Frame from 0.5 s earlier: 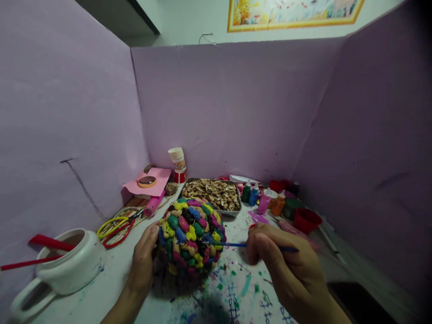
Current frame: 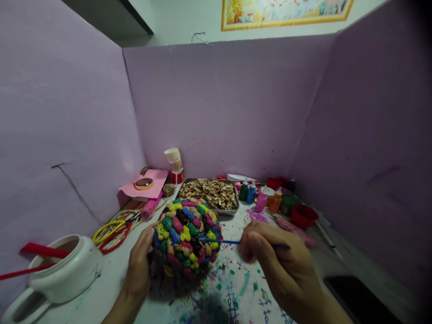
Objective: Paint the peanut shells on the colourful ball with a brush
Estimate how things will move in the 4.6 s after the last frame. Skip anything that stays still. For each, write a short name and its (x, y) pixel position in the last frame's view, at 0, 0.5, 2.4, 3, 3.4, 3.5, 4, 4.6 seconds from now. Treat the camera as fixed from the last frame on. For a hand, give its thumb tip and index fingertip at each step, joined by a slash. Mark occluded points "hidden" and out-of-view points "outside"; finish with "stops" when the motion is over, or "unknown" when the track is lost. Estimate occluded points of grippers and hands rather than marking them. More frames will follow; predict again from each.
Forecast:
right hand: (253, 234)/(253, 266) (253, 228)/(252, 261) (255, 233)/(250, 261) (253, 232)/(248, 261) (248, 234)/(246, 262) (250, 235)/(247, 263) (251, 230)/(248, 261) (254, 228)/(249, 257)

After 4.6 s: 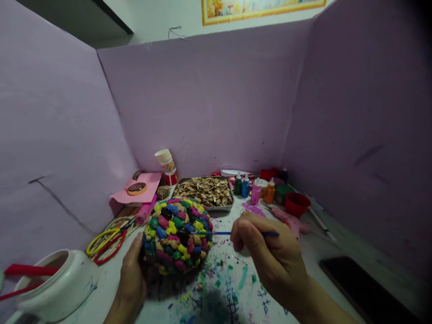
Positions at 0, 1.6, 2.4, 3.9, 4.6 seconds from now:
colourful peanut shell ball: (178, 236) hidden (186, 239) hidden (179, 238)
blue paintbrush: (230, 233) (228, 243) (228, 243) (229, 237) (228, 237)
right hand: (238, 223)/(236, 253) (238, 238)/(236, 266) (235, 231)/(236, 264) (236, 224)/(237, 258) (236, 225)/(236, 258)

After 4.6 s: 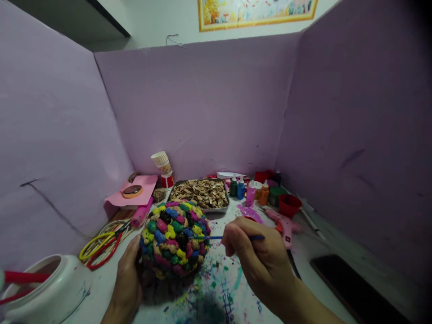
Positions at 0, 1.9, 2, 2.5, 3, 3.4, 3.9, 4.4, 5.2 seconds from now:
colourful peanut shell ball: (175, 240) (177, 238) (175, 239) (173, 235) (171, 232) (172, 232) (174, 231) (174, 233) (178, 238)
blue paintbrush: (223, 238) hidden hidden (248, 213) (267, 189) (206, 201) (218, 199) (212, 206) (221, 199)
left hand: (140, 234)/(147, 227) (139, 234)/(149, 229) (139, 234)/(148, 229) (139, 234)/(148, 227) (140, 232)/(152, 225) (139, 233)/(150, 225) (139, 234)/(151, 230) (143, 234)/(152, 235) (142, 235)/(149, 239)

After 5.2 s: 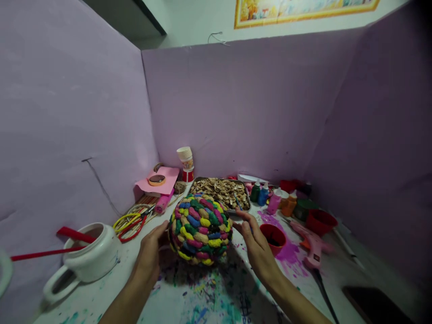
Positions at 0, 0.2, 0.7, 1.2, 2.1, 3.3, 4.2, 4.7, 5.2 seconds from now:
blue paintbrush: (247, 200) (242, 200) (249, 195) (248, 195) (262, 191) (301, 215) (276, 221) (264, 223) (257, 227)
left hand: (169, 220)/(172, 225) (171, 221)/(171, 223) (170, 221)/(168, 219) (168, 217)/(168, 212) (177, 225)/(169, 210) (182, 230)/(172, 213) stops
right hand: (243, 220)/(234, 213) (242, 221)/(232, 214) (253, 216)/(242, 206) (254, 213)/(240, 204) (281, 211)/(258, 197) (308, 195)/(301, 214) (302, 215)/(281, 231) (283, 216)/(267, 232) (274, 227)/(258, 239)

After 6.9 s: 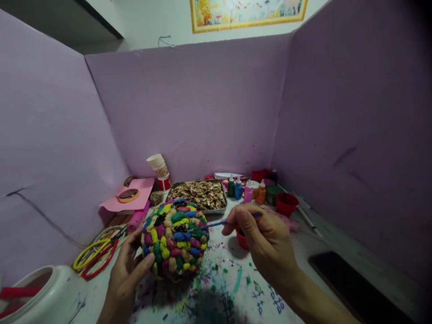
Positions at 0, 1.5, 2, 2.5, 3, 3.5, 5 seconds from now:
blue paintbrush: (223, 222) (252, 213) (249, 205) (220, 226) (215, 233) (219, 233) (226, 222)
right hand: (238, 208)/(229, 228) (246, 195)/(258, 216) (257, 187)/(254, 208) (233, 219)/(224, 236) (227, 233)/(216, 245) (230, 231)/(221, 245) (238, 212)/(229, 231)

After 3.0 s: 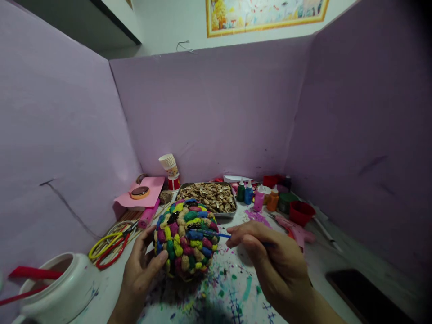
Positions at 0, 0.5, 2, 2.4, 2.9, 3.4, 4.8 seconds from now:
blue paintbrush: (232, 237) (235, 237) (242, 226) (245, 222) (239, 226) (241, 226) (241, 231)
right hand: (244, 237)/(232, 249) (248, 236)/(237, 249) (255, 217)/(244, 236) (257, 209)/(247, 229) (252, 216)/(240, 235) (253, 217)/(243, 236) (257, 224)/(245, 240)

